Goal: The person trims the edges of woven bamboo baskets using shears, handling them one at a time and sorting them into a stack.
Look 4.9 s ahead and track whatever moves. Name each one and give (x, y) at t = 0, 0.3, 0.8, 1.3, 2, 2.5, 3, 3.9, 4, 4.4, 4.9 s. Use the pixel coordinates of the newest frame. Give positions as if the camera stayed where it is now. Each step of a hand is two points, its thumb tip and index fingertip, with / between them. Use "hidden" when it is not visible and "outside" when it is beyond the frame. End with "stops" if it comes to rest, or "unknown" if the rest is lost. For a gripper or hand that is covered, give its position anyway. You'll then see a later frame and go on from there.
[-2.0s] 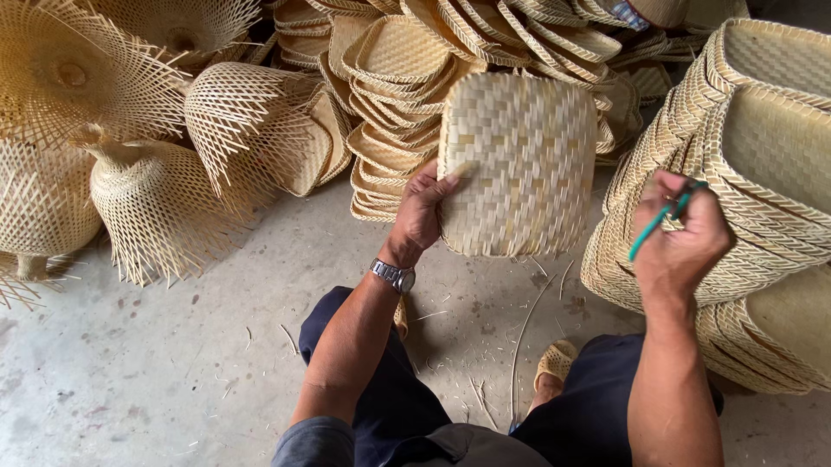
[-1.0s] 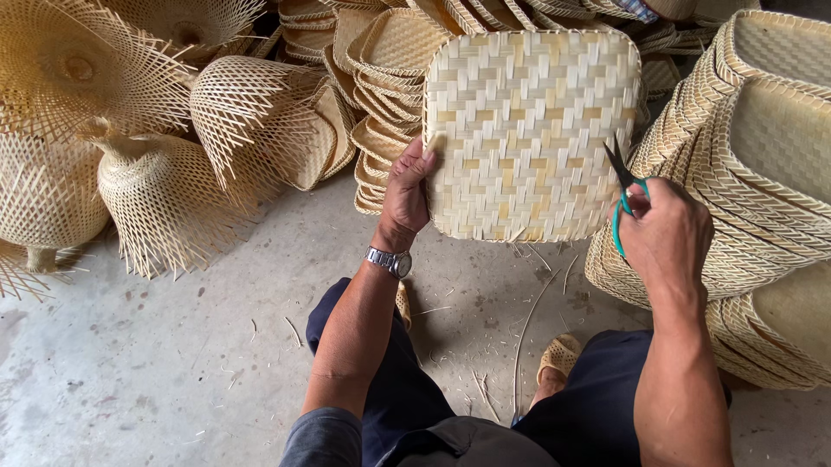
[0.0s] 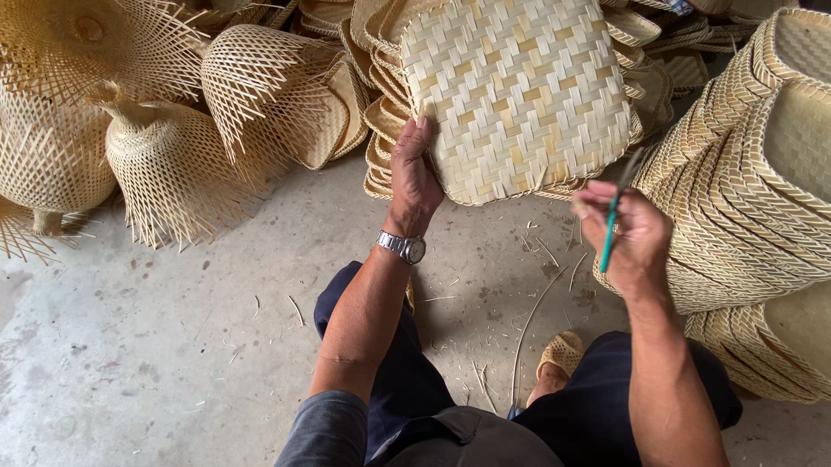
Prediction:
green-handled shears: (615, 205) (601, 190) (602, 188) (575, 199) (567, 211) (567, 212) (581, 211) (716, 198) (710, 199) (700, 193) (699, 194)
square woven bamboo tray: (517, 95) (516, 95) (515, 97) (503, 89) (501, 108) (509, 129) (501, 121) (605, 112) (600, 112) (567, 104) (586, 120)
left hand: (424, 120)/(433, 107) (424, 124)/(432, 104) (421, 125)/(429, 100) (410, 118)/(420, 103) (413, 117)/(425, 106) (418, 119)/(435, 111) (416, 117)/(423, 111) (467, 144)/(448, 110) (458, 141)/(472, 131) (448, 139)/(468, 134) (457, 139)/(471, 125)
right hand: (582, 208)/(588, 192) (563, 202)/(569, 180) (562, 205)/(567, 185) (556, 222)/(587, 203) (559, 227)/(591, 213) (570, 229)/(593, 215) (561, 237)/(588, 204) (680, 187)/(682, 201) (672, 192)/(669, 200) (675, 187)/(666, 195) (660, 191)/(661, 218)

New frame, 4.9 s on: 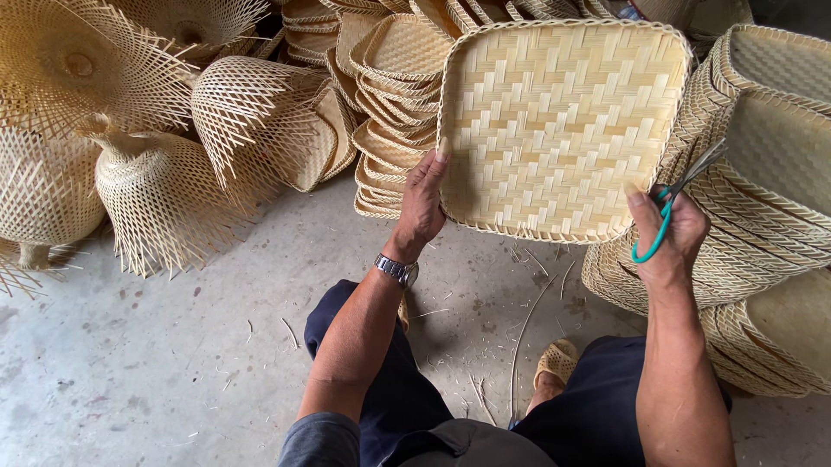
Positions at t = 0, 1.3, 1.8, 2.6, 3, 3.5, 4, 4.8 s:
green-handled shears: (670, 195) outside outside outside outside outside (772, 341) (539, 290)
square woven bamboo tray: (561, 131) outside outside outside (821, 300) (814, 318) stops
left hand: (442, 154)/(454, 139) (491, 188)/(472, 149) (478, 250)/(476, 217) (434, 261)/(424, 237) (446, 263)/(435, 240) (459, 258)/(455, 233) (463, 217)/(461, 192) (414, 164)/(394, 165)
right hand: (634, 194)/(638, 219) outside outside outside outside outside (740, 323)/(757, 324) (550, 303)/(561, 291)

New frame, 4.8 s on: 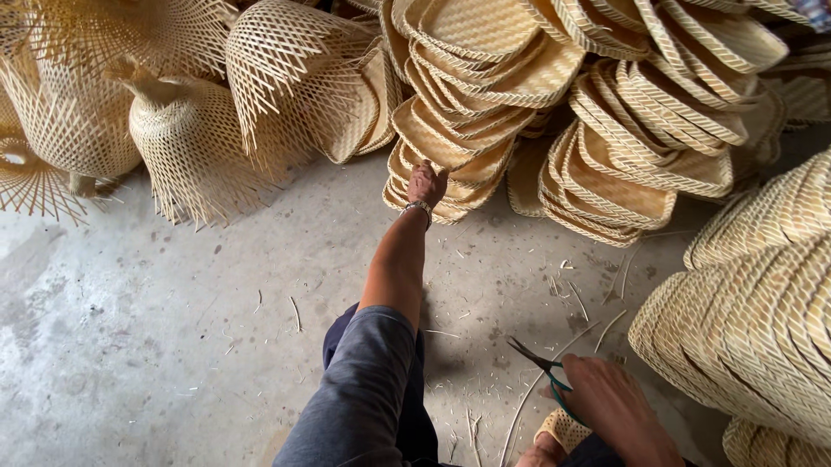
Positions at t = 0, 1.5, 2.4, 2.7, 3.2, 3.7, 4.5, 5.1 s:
green-handled shears: (548, 368) (618, 309) (718, 378) (710, 358) (674, 357) (724, 376) (700, 365) (640, 367)
square woven bamboo tray: (452, 137) (459, 168) (587, 247) (584, 235) (534, 302) (591, 271) (537, 305) (492, 303)
left hand: (453, 164)/(431, 159) (380, 180)/(387, 170) (429, 203)/(446, 188) (427, 192)/(435, 180) (445, 214)/(456, 182) (467, 220)/(484, 218) (473, 246)/(453, 204) (514, 244)/(508, 228)
right hand: (556, 389)/(575, 379) (586, 303)/(622, 317) (661, 347)/(670, 345) (672, 332)/(660, 358) (637, 339)/(652, 381) (678, 348)/(676, 379) (653, 353)/(664, 359) (597, 356)/(613, 360)

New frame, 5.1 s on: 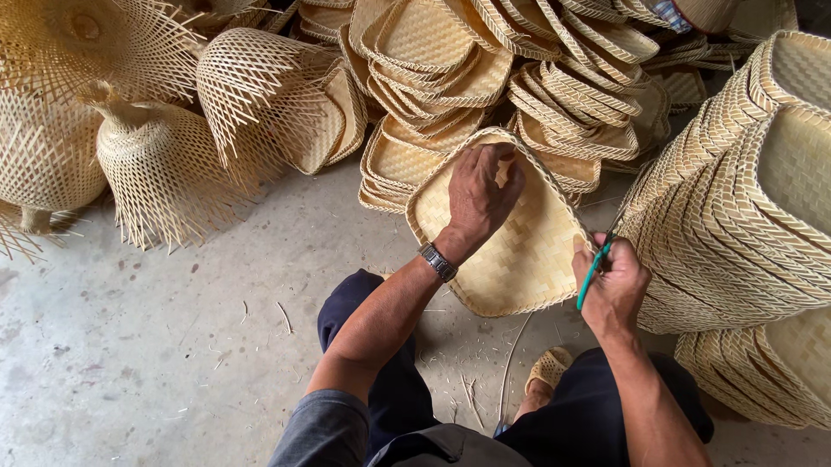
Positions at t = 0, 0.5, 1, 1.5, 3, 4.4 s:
green-handled shears: (608, 243) (653, 244) (672, 244) (658, 250) (627, 253) (649, 250)
square woven bamboo tray: (499, 223) (529, 212) (547, 173) (523, 195) (522, 215) (520, 247)
left hand: (513, 166)/(510, 152) (444, 137)/(431, 118) (452, 153)/(465, 164) (445, 164)/(449, 151) (462, 191)/(468, 171) (479, 192)/(484, 187)
right hand: (579, 243)/(589, 246) (619, 236)/(622, 245) (642, 229)/(638, 256) (616, 256)/(656, 274) (598, 260)/(634, 277) (612, 256)/(633, 246)

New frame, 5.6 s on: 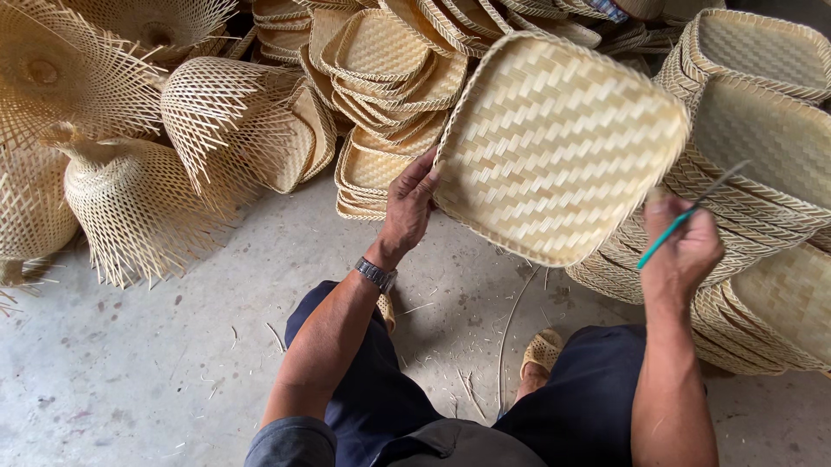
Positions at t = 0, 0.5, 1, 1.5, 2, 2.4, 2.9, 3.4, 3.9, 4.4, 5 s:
green-handled shears: (688, 213) (699, 216) (612, 213) (577, 211) (577, 216) (577, 219) (575, 223) (578, 220) (576, 223) (587, 221) (623, 219)
square woven bamboo tray: (558, 149) (552, 188) (525, 209) (521, 219) (520, 216) (518, 215) (519, 208) (520, 209) (509, 230) (499, 249) (525, 239)
left hand: (436, 173)/(441, 149) (429, 164)/(437, 164) (449, 183)/(455, 171) (467, 202)/(466, 186) (466, 207)/(471, 183) (465, 205)/(471, 179) (464, 204)/(473, 182) (467, 206)/(478, 182) (465, 204)/(464, 194) (465, 203)/(463, 197) (483, 203)/(477, 176)
right hand: (657, 197)/(657, 209) (668, 204)/(668, 198) (580, 228)/(624, 229) (556, 231)/(599, 228) (560, 234)/(601, 233) (557, 240)/(598, 233) (553, 243)/(593, 248) (555, 239)/(592, 241) (554, 243)/(601, 237) (572, 233)/(599, 245) (593, 221)/(624, 206)

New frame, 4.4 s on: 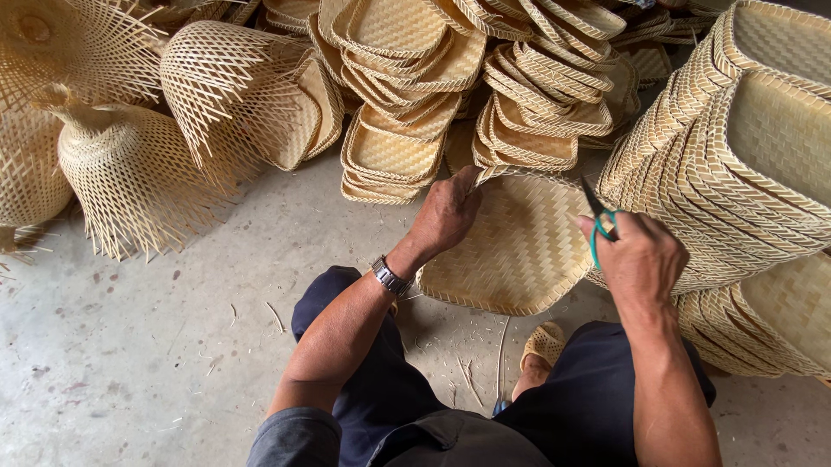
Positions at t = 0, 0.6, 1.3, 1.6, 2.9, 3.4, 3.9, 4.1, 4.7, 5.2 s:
green-handled shears: (600, 215) (639, 216) (568, 240) (566, 222) (563, 225) (558, 227) (629, 212) (632, 210) (683, 209) (616, 221)
square woven bamboo tray: (510, 240) (538, 232) (508, 223) (510, 175) (536, 230) (539, 246) (516, 169) (522, 154) (570, 180) (534, 196)
left hand: (477, 191)/(476, 185) (499, 192)/(494, 164) (501, 183)/(495, 182) (523, 224)/(517, 210) (516, 235)/(531, 207) (514, 242)/(535, 214) (527, 252)/(519, 231) (515, 253)/(538, 235) (540, 277)/(552, 236) (566, 295)/(572, 225)
right hand: (584, 227)/(611, 240) (608, 216)/(641, 202) (536, 249)/(563, 226) (541, 243)/(575, 241) (570, 233)/(583, 226) (567, 230)/(580, 236) (607, 202)/(598, 213) (613, 205)/(600, 213) (647, 196)/(652, 201) (584, 210)/(592, 208)

